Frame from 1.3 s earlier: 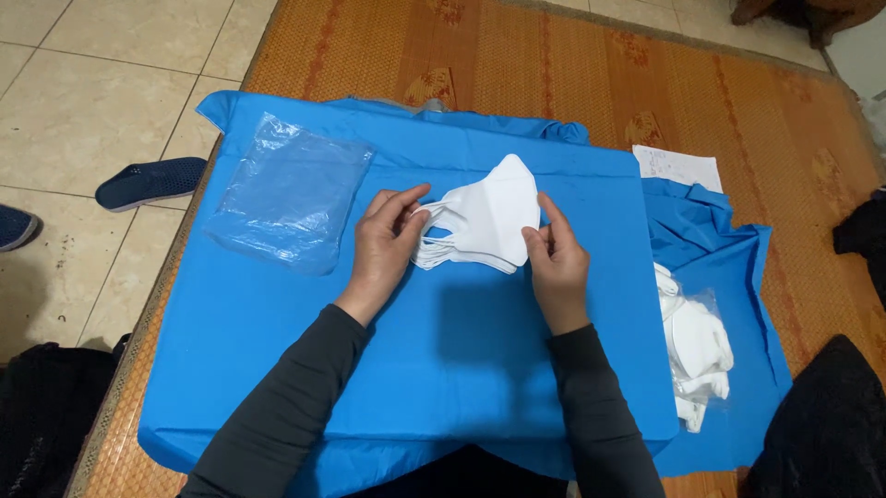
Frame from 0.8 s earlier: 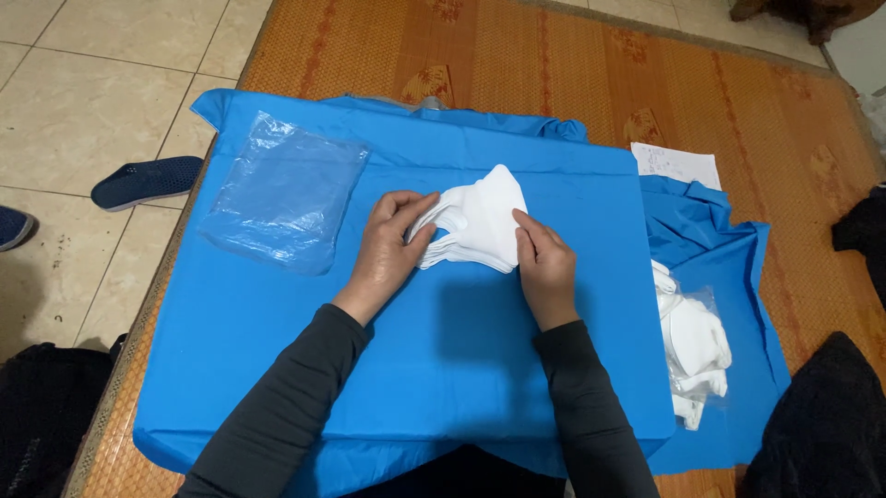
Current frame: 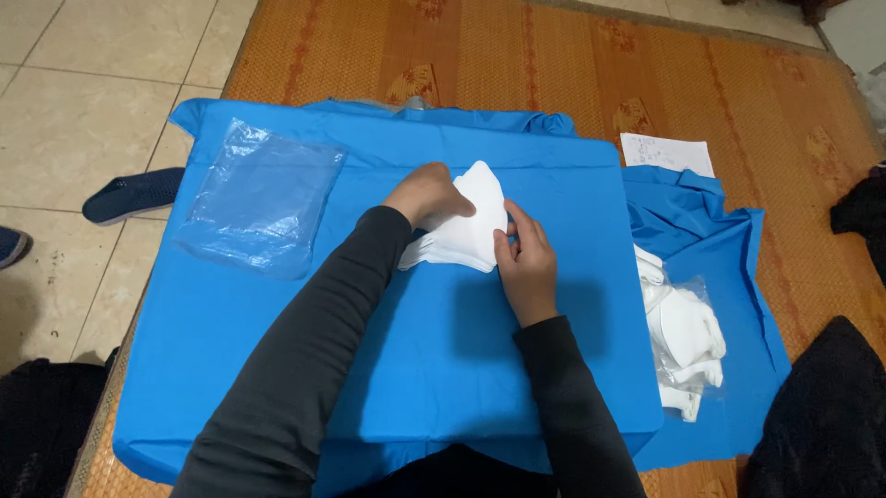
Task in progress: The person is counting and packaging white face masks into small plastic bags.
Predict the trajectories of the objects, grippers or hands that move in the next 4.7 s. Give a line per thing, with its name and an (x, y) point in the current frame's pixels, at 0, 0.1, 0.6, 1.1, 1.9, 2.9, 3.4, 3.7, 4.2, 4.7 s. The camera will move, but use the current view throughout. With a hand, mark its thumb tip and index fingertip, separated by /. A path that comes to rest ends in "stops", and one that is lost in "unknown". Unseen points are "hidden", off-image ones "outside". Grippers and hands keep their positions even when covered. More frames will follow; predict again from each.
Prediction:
stack of white face masks: (465, 223) (466, 223) (456, 262) (450, 274) (457, 286) (440, 319) (432, 323) (429, 315) (425, 315) (425, 307)
clear plastic bag: (263, 198) (263, 198) (263, 198) (263, 198) (263, 198) (263, 198) (360, 222) (406, 231) (413, 231) (424, 234)
left hand: (467, 209)/(440, 199) (467, 216)/(441, 198) (453, 286)/(449, 241) (453, 304)/(439, 257) (454, 309)/(440, 271) (222, 245)/(216, 193) (349, 253)/(345, 241) (393, 276)/(389, 265) (402, 255)/(390, 251) (411, 279)/(402, 264)
right hand: (496, 233)/(506, 204) (496, 236)/(512, 198) (473, 288)/(487, 224) (466, 305)/(497, 236) (476, 299)/(479, 255) (468, 318)/(481, 264) (461, 323)/(473, 267) (455, 318)/(466, 263) (445, 321)/(452, 270) (449, 298)/(446, 278)

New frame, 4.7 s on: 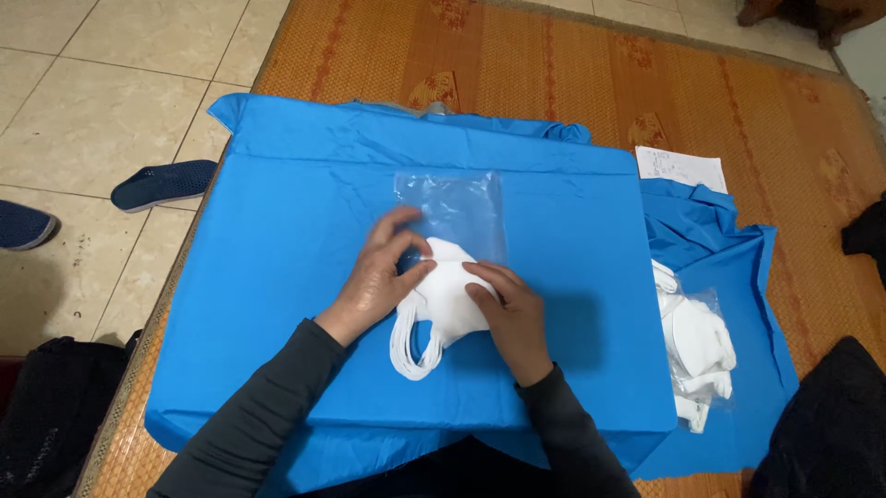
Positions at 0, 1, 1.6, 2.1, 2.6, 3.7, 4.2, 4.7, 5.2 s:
stack of white face masks: (446, 296) (433, 274) (440, 265) (443, 238) (432, 196) (439, 197) stops
clear plastic bag: (448, 224) (446, 224) (451, 218) (443, 217) (431, 207) (439, 207) stops
left hand: (433, 269)/(425, 253) (420, 261)/(422, 257) (405, 266)/(412, 244) (402, 264)/(395, 213) (399, 260)/(385, 207) (409, 266)/(392, 232) (405, 248)/(410, 216) (400, 236)/(403, 229) (410, 277)/(402, 235)
right hand: (470, 289)/(467, 268) (462, 305)/(439, 257) (474, 292)/(451, 249) (468, 250)/(422, 218) (438, 225)/(415, 168) (443, 263)/(460, 221) (452, 250)/(453, 220) (452, 290)/(447, 244) (480, 269)/(474, 259)

